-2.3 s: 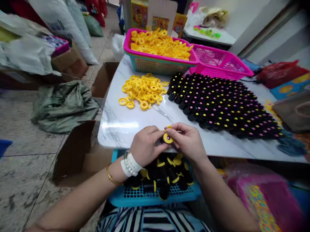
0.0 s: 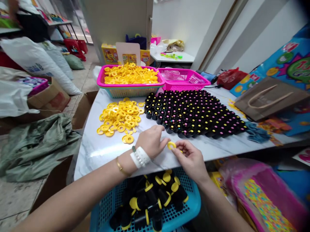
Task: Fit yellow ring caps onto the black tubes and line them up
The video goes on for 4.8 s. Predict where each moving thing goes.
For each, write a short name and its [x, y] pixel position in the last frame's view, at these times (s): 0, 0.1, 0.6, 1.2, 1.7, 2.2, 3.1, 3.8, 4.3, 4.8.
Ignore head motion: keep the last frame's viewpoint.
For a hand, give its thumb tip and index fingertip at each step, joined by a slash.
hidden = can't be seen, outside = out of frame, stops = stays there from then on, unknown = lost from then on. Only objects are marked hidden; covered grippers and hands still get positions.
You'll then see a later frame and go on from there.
yellow ring cap: [171, 146] [175, 142] [168, 145] [167, 165] [167, 166] [157, 154] [157, 153] [156, 153] [158, 177] hidden
black tube: hidden hidden [163, 131] [158, 150] [155, 152] [154, 155] [155, 156] [155, 156] [154, 179] hidden
black tube: hidden hidden [169, 137] [163, 133] [163, 133] [163, 133] [163, 133] [163, 133] [163, 133] [157, 137]
left hand: [167, 139]/[163, 132] [167, 134]/[164, 129] [163, 137]/[162, 130] [160, 157]/[160, 146] [155, 156]/[156, 149] [156, 158]/[160, 151] [158, 159]/[158, 151] [158, 161]/[156, 155] [163, 185]/[159, 172] [142, 151]/[139, 138]
right hand: [173, 148]/[173, 146] [174, 143]/[173, 137] [170, 145]/[166, 137] [170, 155]/[169, 153] [168, 166]/[166, 158] [154, 149]/[158, 147] [163, 143]/[160, 148] [159, 146]/[157, 150] [154, 175]/[155, 174] [155, 142]/[155, 137]

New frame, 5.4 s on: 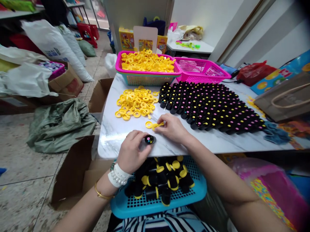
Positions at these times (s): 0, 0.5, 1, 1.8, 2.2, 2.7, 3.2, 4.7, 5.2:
black tube: [149, 140] [158, 138] [157, 139] [158, 139] [160, 138] [160, 139] hidden [187, 171] hidden
yellow ring cap: [155, 126] [162, 139] [160, 137] [160, 137] [162, 137] [162, 137] [161, 138] [192, 164] hidden
yellow ring cap: [149, 124] [149, 124] [149, 124] [149, 124] [149, 124] [149, 124] [149, 124] [164, 130] [208, 141]
left hand: [150, 143]/[150, 135] [158, 142]/[159, 134] [159, 142]/[159, 136] [158, 142]/[158, 138] [159, 132]/[157, 139] [163, 142]/[163, 132] [164, 140]/[164, 133] [165, 133]/[165, 127] [202, 134]/[193, 127]
right hand: [155, 129]/[158, 126] [164, 137]/[159, 135] [159, 134]/[159, 135] [160, 132]/[160, 134] [160, 132]/[163, 134] [168, 130]/[164, 129] [156, 136]/[158, 134] [194, 170]/[185, 160] [210, 141]/[204, 139]

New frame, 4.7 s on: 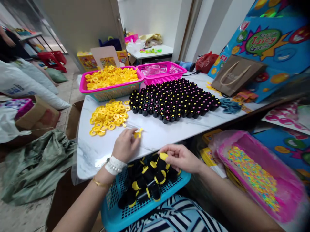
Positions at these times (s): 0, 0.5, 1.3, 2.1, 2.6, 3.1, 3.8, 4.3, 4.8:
yellow ring cap: [138, 135] [174, 131] [165, 129] [166, 129] [166, 130] [165, 130] [166, 133] [166, 151] hidden
black tube: hidden hidden [161, 133] [163, 132] [162, 134] [163, 134] [163, 135] [170, 147] hidden
left hand: [139, 137]/[138, 131] [169, 127]/[162, 124] [166, 135]/[163, 132] [166, 135]/[162, 134] [165, 136]/[162, 136] [168, 128]/[167, 130] [167, 135]/[168, 127] [167, 157]/[168, 153] [142, 133]/[142, 129]
right hand: [164, 160]/[159, 155] [175, 131]/[173, 131] [165, 126]/[164, 125] [165, 125]/[165, 126] [165, 125]/[169, 127] [165, 126]/[168, 129] [165, 127]/[165, 128] [164, 146]/[162, 144] [166, 126]/[162, 122]

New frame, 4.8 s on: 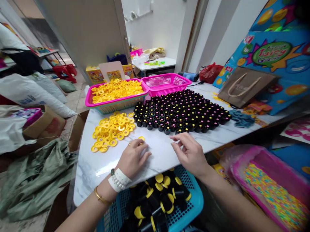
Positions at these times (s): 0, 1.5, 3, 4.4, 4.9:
yellow ring cap: [141, 139] hidden [162, 184] [161, 151] [163, 149]
left hand: [147, 150]/[147, 145] [143, 165]/[144, 163] [176, 227]/[186, 211] [166, 155]/[164, 147] [164, 155]/[165, 154]
right hand: [174, 144]/[170, 140] [163, 166]/[159, 159] [164, 192]/[165, 200] [160, 145]/[163, 145] [163, 144]/[165, 143]

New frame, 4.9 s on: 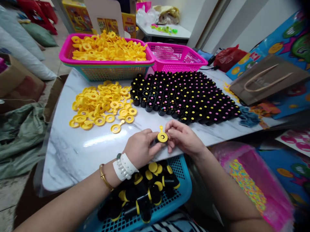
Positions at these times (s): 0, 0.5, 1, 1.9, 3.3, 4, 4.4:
black tube: hidden hidden hidden hidden [138, 147] [146, 149] [145, 152]
yellow ring cap: hidden hidden hidden hidden [159, 137] [157, 143] [148, 149]
left hand: [162, 144]/[162, 143] [161, 145]/[161, 141] [163, 145]/[158, 140] [153, 110]/[150, 105] [142, 151]/[140, 141] [149, 154]/[148, 143] [147, 155]/[149, 149]
right hand: [164, 131]/[166, 130] [159, 131]/[165, 132] [159, 137]/[161, 138] [161, 158]/[161, 159] [164, 136]/[152, 129] [158, 149]/[151, 137] [151, 154]/[140, 145]

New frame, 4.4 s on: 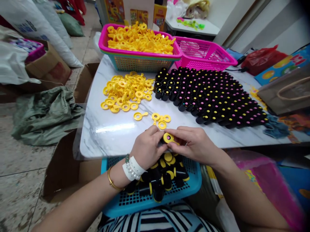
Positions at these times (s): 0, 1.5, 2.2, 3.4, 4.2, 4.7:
black tube: [164, 140] [168, 151] hidden hidden hidden hidden
yellow ring cap: [169, 137] [172, 149] hidden hidden hidden hidden
black tube: hidden hidden hidden [186, 128] [186, 129] [175, 143]
yellow ring cap: [166, 119] [166, 119] [166, 119] [166, 119] [191, 146] [175, 142]
left hand: [167, 143]/[168, 138] [174, 158]/[171, 156] [198, 137]/[193, 126] [151, 141]/[157, 133] [186, 135]/[185, 126] [176, 146]/[179, 138]
right hand: [171, 142]/[162, 132] [171, 147]/[167, 144] [212, 125]/[214, 121] [179, 157]/[177, 148] [201, 145]/[202, 145] [184, 137]/[186, 142]

